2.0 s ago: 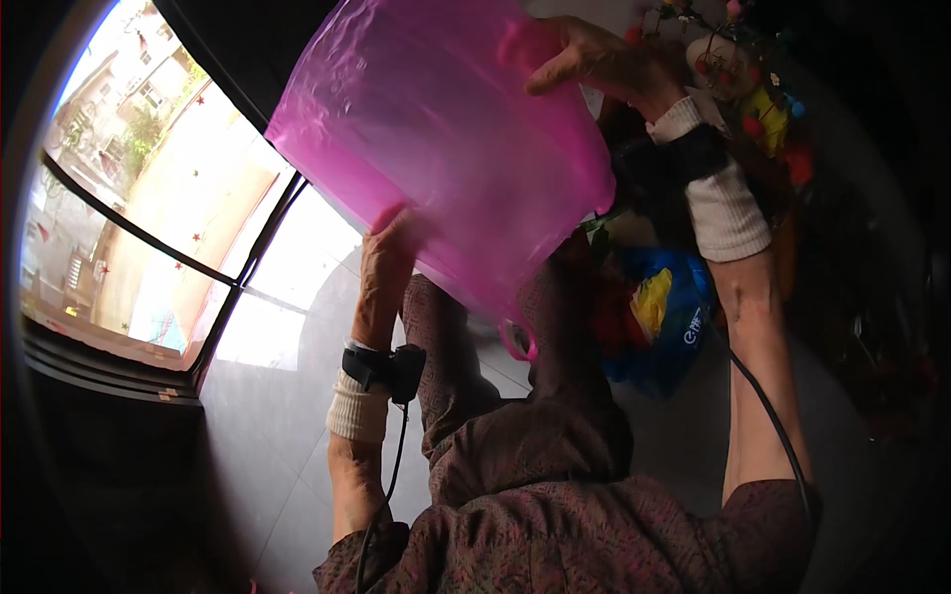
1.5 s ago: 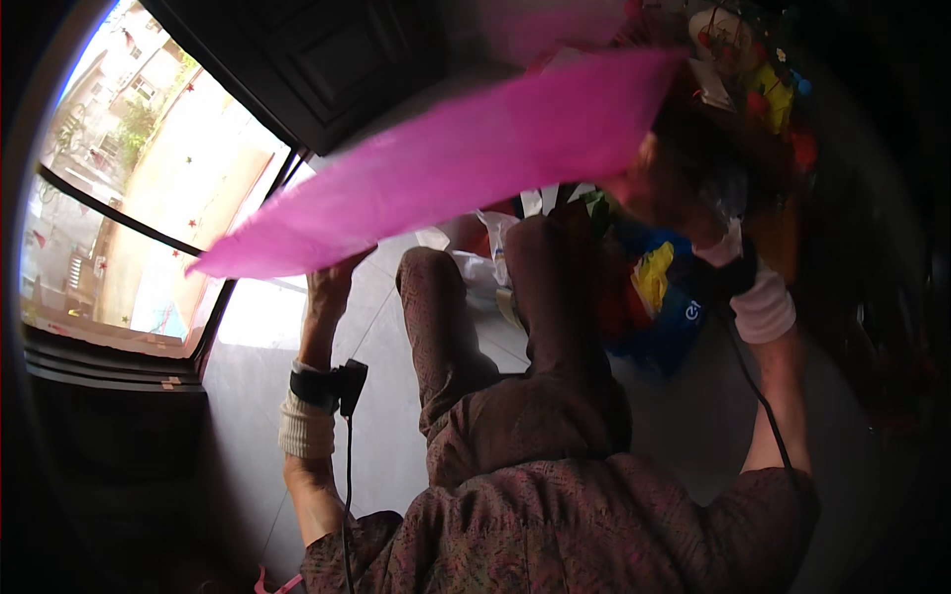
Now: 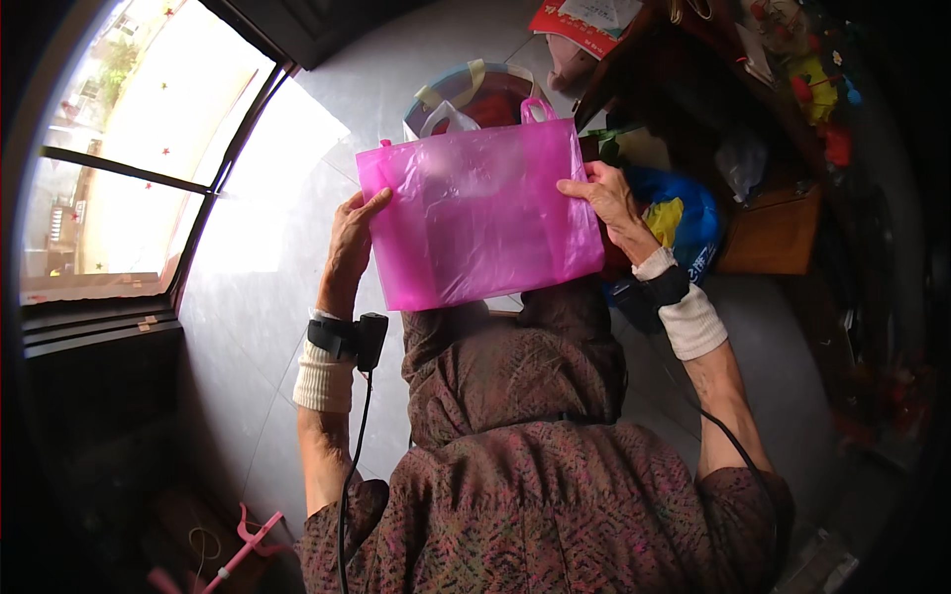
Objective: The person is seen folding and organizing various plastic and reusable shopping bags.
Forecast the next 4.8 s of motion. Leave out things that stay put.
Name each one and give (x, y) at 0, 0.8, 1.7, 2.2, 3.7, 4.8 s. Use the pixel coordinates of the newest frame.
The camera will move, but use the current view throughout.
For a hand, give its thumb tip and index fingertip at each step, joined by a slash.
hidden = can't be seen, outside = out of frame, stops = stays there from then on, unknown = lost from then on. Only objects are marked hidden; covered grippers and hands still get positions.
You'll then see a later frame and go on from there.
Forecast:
pink plastic bag: (481, 212) (462, 266) (461, 301) (428, 267) (448, 147) (439, 160)
left hand: (384, 189)/(392, 187) (328, 216)/(326, 197) (439, 300)/(437, 254) (394, 309)/(395, 281) (407, 148)/(411, 129) (383, 168)/(361, 136)
right hand: (564, 182)/(574, 169) (499, 338)/(497, 332) (532, 293)/(491, 298) (487, 242)/(486, 237) (476, 162)/(466, 135) (476, 204)/(485, 130)

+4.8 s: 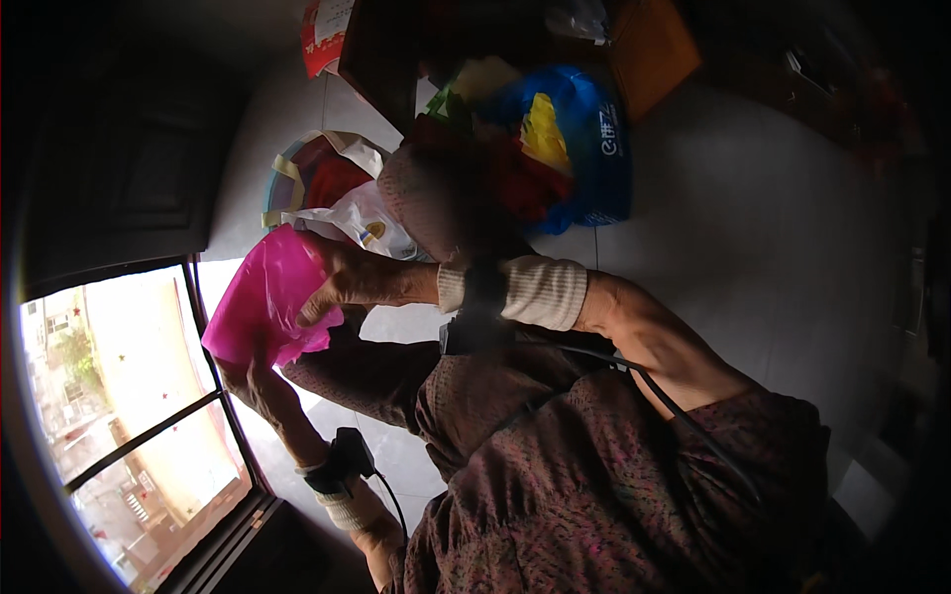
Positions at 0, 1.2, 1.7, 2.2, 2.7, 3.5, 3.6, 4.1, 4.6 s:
pink plastic bag: (273, 297) (277, 277) (317, 291) (358, 330) (393, 291) (364, 207) (387, 249) (407, 259) (427, 269)
white plastic bag: (364, 220) (364, 220) (364, 220) (364, 220) (364, 220) (384, 235) (379, 235) (386, 230) (400, 239)
left hand: (253, 333)/(228, 322) (294, 317)/(246, 293) (308, 313)/(306, 296) (327, 337)/(333, 306) (358, 300)/(339, 265) (402, 299)/(406, 291) (404, 298)/(407, 289) (378, 246)/(376, 246) (413, 252)/(408, 241)
right hand: (302, 320)/(279, 247) (315, 297)/(291, 282) (334, 285)/(312, 265) (392, 325)/(347, 328) (417, 297)/(393, 279) (376, 202)/(364, 201) (392, 227)/(385, 230) (415, 256)/(421, 250) (448, 271)/(440, 255)

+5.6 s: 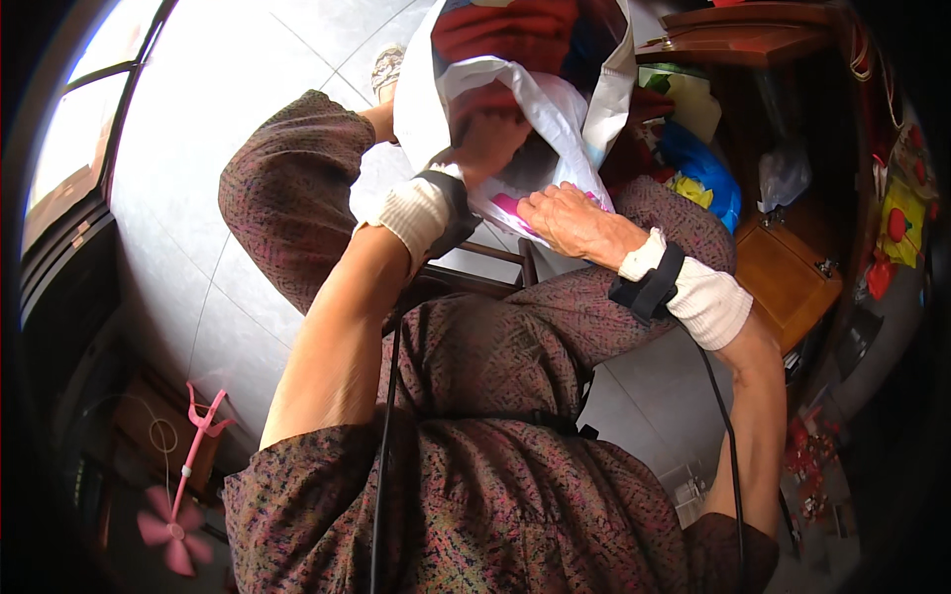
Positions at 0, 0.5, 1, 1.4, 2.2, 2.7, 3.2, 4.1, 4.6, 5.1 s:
pink plastic bag: (513, 206) (572, 157) hidden hidden hidden hidden hidden hidden hidden hidden
white plastic bag: (523, 134) (510, 122) (495, 119) (493, 101) (522, 86) stops
blue shopping bag: (701, 175) (701, 175) (701, 175) (701, 175) (667, 222) (648, 211) (667, 230) (672, 237) stops
red fabric tote bag: (653, 137) (653, 137) (653, 137) (653, 137) (653, 137) (653, 137) (653, 137) (631, 146) (717, 195) (847, 414)
left hand: (511, 141)/(523, 122) (513, 129)/(526, 118) (497, 125)/(505, 105) (488, 136)/(500, 100) (689, 202)/(689, 189) (666, 171)/(662, 155) (675, 174)/(670, 158) (671, 143)/(657, 125) (657, 137)/(647, 119) (687, 170)/(690, 116)
right hand: (539, 223)/(533, 212) (523, 173)/(530, 176) (516, 156)/(519, 156) (491, 167)/(498, 167) (681, 240)/(680, 233) (684, 262)/(683, 272) (698, 301)/(714, 284) (619, 186)/(620, 172) (680, 193)/(674, 180) (804, 334)/(811, 323)

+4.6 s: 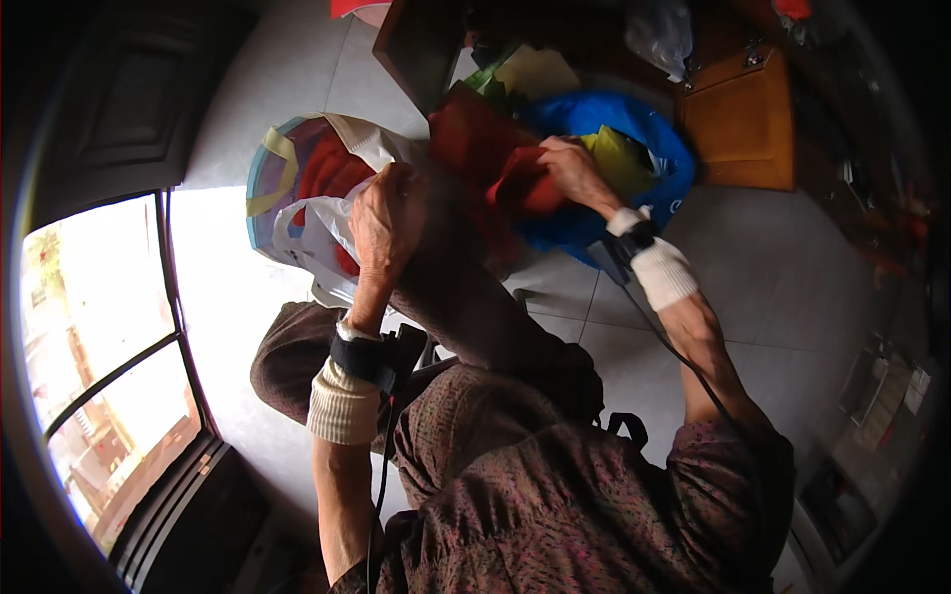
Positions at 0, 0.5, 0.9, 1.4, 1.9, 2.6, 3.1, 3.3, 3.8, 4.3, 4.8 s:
red fabric tote bag: (493, 160) (634, 126) (520, 211) (476, 190) (465, 182) (455, 146) outside outside outside hidden hidden
left hand: (409, 184)/(402, 176) (448, 177)/(415, 140) (471, 283)/(471, 176) (433, 226)/(434, 186) (388, 187)/(407, 163) (389, 155)/(400, 133) (459, 188)/(447, 168) (462, 183)/(445, 166) (453, 186)/(438, 182) (457, 168)/(441, 164) (456, 176)/(444, 171)
right hand: (541, 165)/(524, 161) (726, 163)/(710, 144) (644, 198)/(625, 181) (555, 229)/(609, 107) (549, 223)/(565, 116) (530, 221)/(525, 140) outside outside outside outside (598, 241)/(596, 224)

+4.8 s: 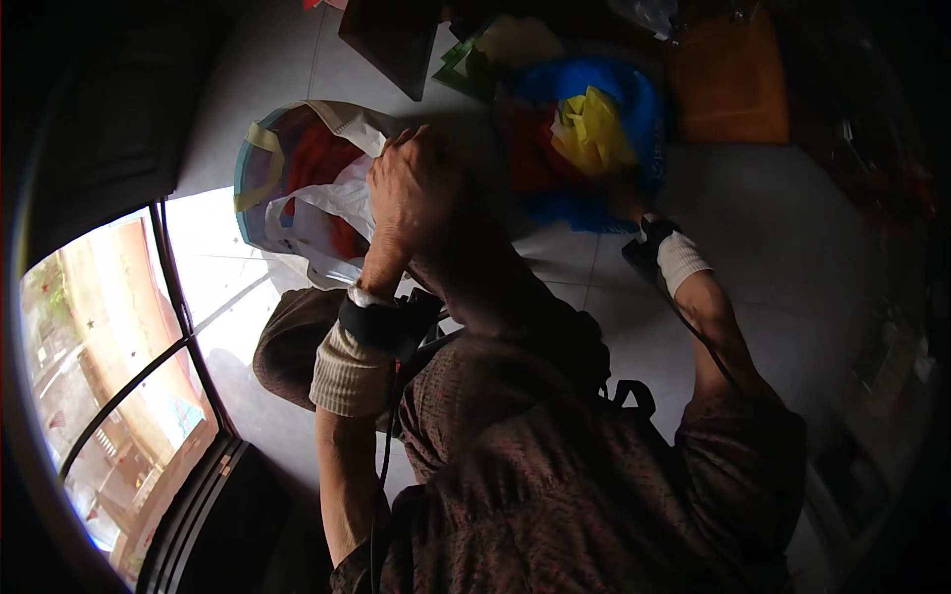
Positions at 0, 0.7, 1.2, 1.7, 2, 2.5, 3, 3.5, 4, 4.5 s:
yellow plastic bag with monkey print: (591, 131) (601, 131) (637, 114) (569, 223) (243, 468) (296, 370) (324, 346) (294, 378) (297, 301) (298, 319)
left hand: (449, 150)/(435, 145) (472, 142)/(453, 134) (483, 141)/(458, 131) (562, 234)/(471, 100) (260, 253)/(263, 211) (247, 358)/(236, 335) (299, 338)/(278, 320) (241, 368)/(271, 348) (299, 374)/(300, 355) (320, 371)/(321, 354)
right hand: (604, 208)/(601, 191) (589, 143)/(605, 109) (662, 123)/(662, 108) (625, 84)/(614, 26) (362, 133)/(344, 33) (441, 139)/(428, 113) (296, 255)/(269, 227) (248, 248)/(241, 242) (218, 165)/(225, 143) (411, 280)/(396, 252)

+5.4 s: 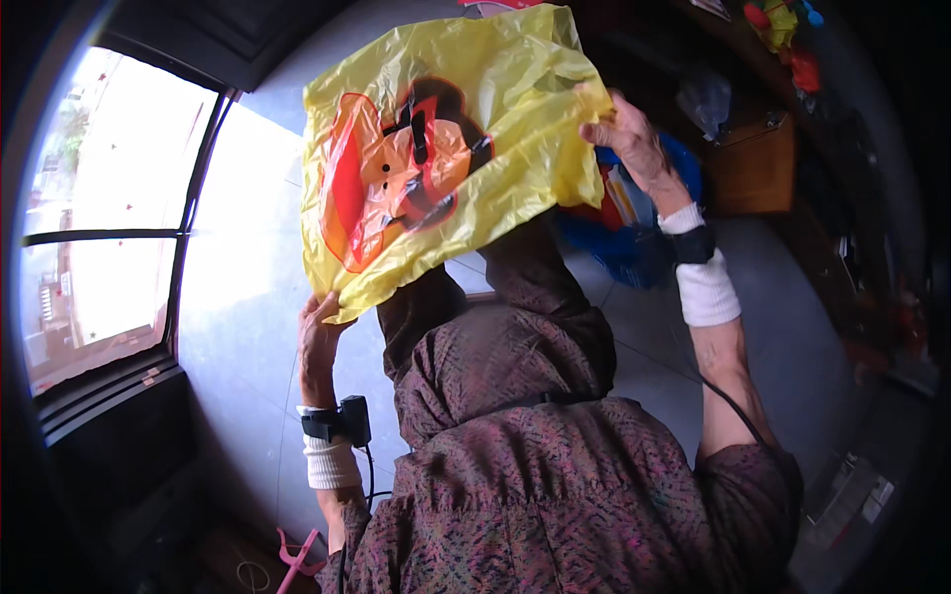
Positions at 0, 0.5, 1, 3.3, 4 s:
yellow plastic bag with monkey print: (446, 156) (444, 165) (462, 189) (456, 214) (448, 211)
left hand: (333, 292)/(339, 281) (331, 302)/(334, 293) (336, 318)/(344, 316) (246, 185)/(253, 179) (246, 194)/(253, 187)
right hand: (582, 127)/(579, 93) (621, 147)/(615, 143) (641, 218)/(633, 215) (584, 75)/(579, 70) (564, 84)/(540, 61)

